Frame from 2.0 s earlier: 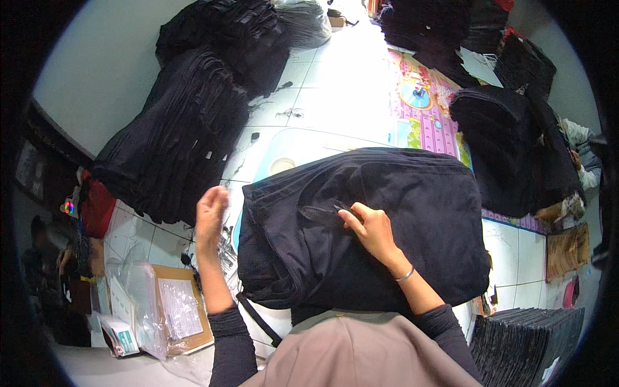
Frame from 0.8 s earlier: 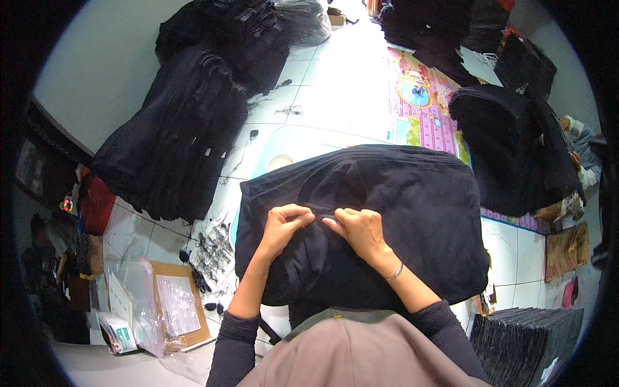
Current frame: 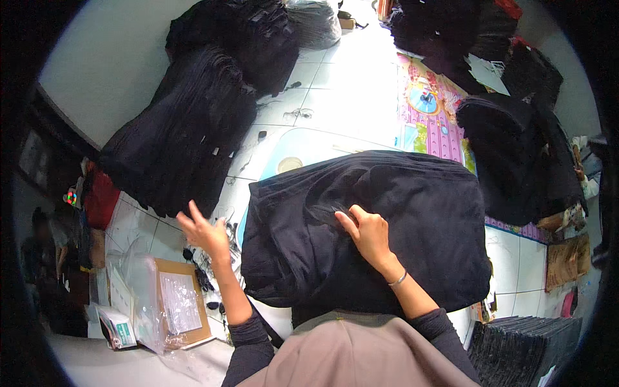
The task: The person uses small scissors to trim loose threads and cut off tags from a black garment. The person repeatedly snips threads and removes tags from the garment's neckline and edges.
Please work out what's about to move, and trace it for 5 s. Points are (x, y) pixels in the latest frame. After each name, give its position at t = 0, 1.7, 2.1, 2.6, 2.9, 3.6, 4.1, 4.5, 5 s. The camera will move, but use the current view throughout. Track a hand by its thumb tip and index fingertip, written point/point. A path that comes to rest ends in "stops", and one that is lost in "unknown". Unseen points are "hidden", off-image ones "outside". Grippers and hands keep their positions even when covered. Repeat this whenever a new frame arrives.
small thread-snip scissors: (344, 214) (317, 217) (354, 223) (357, 229) (359, 222) (339, 225) (362, 224) (361, 223) (354, 231)
left hand: (216, 211)/(205, 201) (304, 219)/(304, 218) (215, 214)/(202, 199) (313, 213)/(317, 205) (326, 219)/(324, 216) (299, 209)/(302, 210) (324, 223)/(322, 215) (335, 230)/(334, 225) (290, 212)/(287, 193)
right hand: (337, 214)/(354, 223) (314, 224)/(331, 221) (343, 230)/(359, 220) (357, 232)/(359, 222) (350, 226)/(363, 225) (330, 227)/(349, 227) (354, 228)/(364, 222) (351, 227)/(364, 225) (351, 234)/(360, 226)

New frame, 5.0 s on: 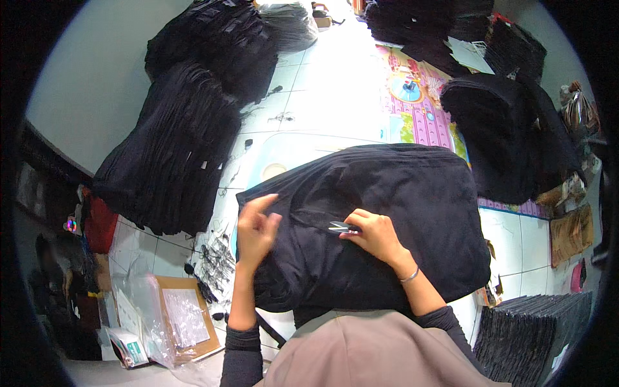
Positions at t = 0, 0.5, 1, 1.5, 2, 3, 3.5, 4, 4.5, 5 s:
small thread-snip scissors: (344, 229) (363, 200) (359, 201) (356, 202) (366, 186) (346, 219) (333, 219) (329, 225) (385, 198) (469, 209)
left hand: (278, 218)/(273, 199) (304, 187)/(299, 184) (334, 208)/(333, 205) (200, 201)/(184, 200) (325, 204)/(318, 188) (311, 222)/(309, 213) (304, 222)/(302, 220) (244, 213)/(234, 207) (268, 200)/(260, 199) (290, 239)/(267, 234)
right hand: (342, 233)/(349, 224) (360, 202)/(365, 195) (350, 205)/(362, 204) (350, 205)/(360, 208) (360, 181)/(362, 179) (336, 219)/(341, 220) (325, 223)/(342, 222) (325, 229)/(338, 223) (388, 199)/(380, 183) (462, 202)/(471, 207)

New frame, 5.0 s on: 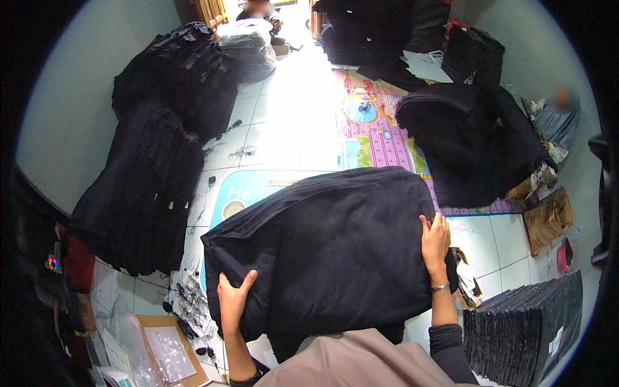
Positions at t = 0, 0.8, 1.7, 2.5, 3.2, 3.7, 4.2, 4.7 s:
small thread-snip scissors: (430, 223) hidden (467, 259) (471, 265) (325, 229) (341, 201) (341, 214) (324, 232)
stack of black T-shirts: (327, 253) (321, 241) (325, 278) (325, 285) (325, 285) (323, 281) stops
left hand: (255, 274)/(234, 270) (259, 252)/(243, 243) (217, 314)/(206, 299) (217, 316)/(195, 309) (302, 240)/(303, 230) (313, 240)/(312, 221) (307, 223)/(307, 220) (308, 224)/(308, 221)
right hand: (422, 217)/(433, 220) (430, 182)/(440, 188) (451, 267)/(452, 262) (468, 255)/(468, 260) (335, 227)/(337, 221) (329, 215)/(327, 214) (331, 213)/(348, 213) (319, 234)/(332, 236)

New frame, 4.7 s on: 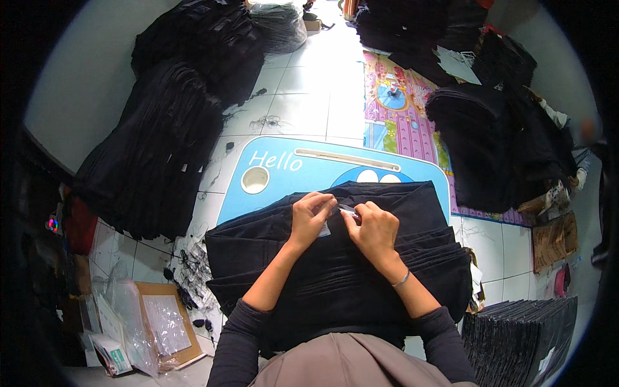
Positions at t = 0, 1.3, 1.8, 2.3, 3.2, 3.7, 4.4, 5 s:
small thread-snip scissors: (350, 212) (371, 200) (360, 202) (371, 197) (364, 202) (378, 204) (369, 190) (359, 207)
left hand: (334, 202)/(334, 199) (340, 204)/(338, 195) (344, 204)/(345, 197) (342, 209)/(343, 197) (341, 201)/(341, 198) (240, 179)/(240, 177) (358, 201)/(357, 196) (347, 200)/(345, 200)
right hand: (344, 213)/(357, 217) (363, 194)/(370, 203) (347, 206)/(364, 199) (366, 197)/(367, 198) (358, 205)/(374, 208) (363, 201)/(377, 201) (359, 193)/(362, 197) (353, 211)/(369, 214)

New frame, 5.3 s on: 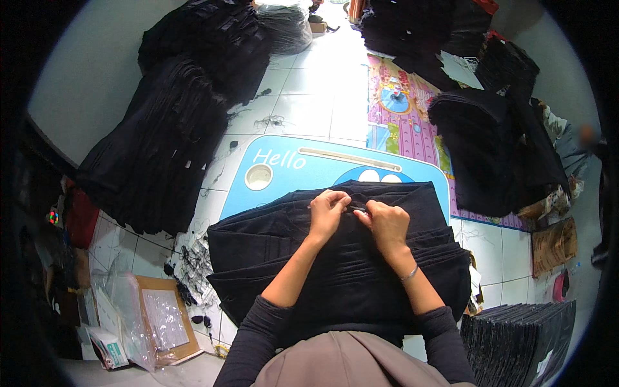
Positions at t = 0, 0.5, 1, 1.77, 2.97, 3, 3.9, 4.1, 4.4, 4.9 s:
small thread-snip scissors: (359, 210) (356, 200) (362, 191) (283, 237) (291, 221) (290, 221) (361, 202) (384, 239) (358, 238) (321, 247)
left hand: (348, 198)/(347, 199) (223, 216)/(207, 198) (270, 230)/(264, 211) (274, 222)/(263, 213) (270, 215)/(271, 215) (271, 216)/(271, 216) (280, 226)/(273, 224) (270, 241)/(271, 234) (277, 264)/(267, 245) (298, 261)/(283, 250)
right hand: (356, 211)/(372, 214) (355, 204)/(364, 198) (362, 193)/(368, 189) (292, 239)/(284, 231) (283, 227)/(303, 227) (283, 227)/(302, 227) (364, 207)/(366, 198) (380, 238)/(379, 228) (364, 245)/(362, 237) (311, 246)/(320, 246)

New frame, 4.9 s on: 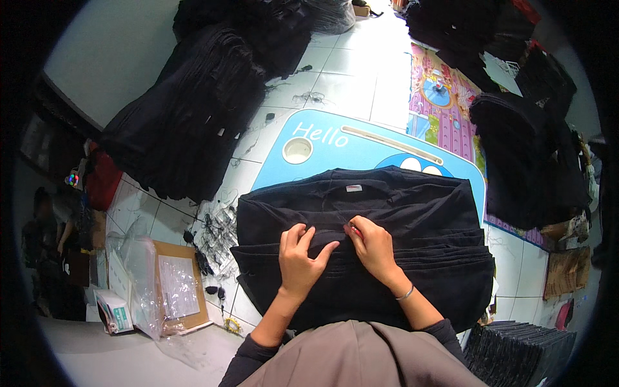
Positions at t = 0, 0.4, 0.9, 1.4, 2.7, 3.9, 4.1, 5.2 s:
small thread-snip scissors: (355, 230) (341, 233) (341, 234) (333, 239) (408, 199) (403, 166) (402, 167) (395, 175)
left hand: (329, 242)/(315, 229) (317, 240)/(315, 238) (322, 241)/(317, 238) (310, 237)/(309, 236) (375, 224)/(376, 218) (374, 178)/(374, 176) (369, 162)/(370, 165) (345, 165)/(340, 150)
right hand: (345, 228)/(353, 229) (334, 237)/(351, 238) (333, 239)/(351, 238) (323, 240)/(342, 240) (399, 204)/(413, 202) (395, 171)/(390, 179) (394, 171)/(388, 178) (385, 178)/(392, 179)

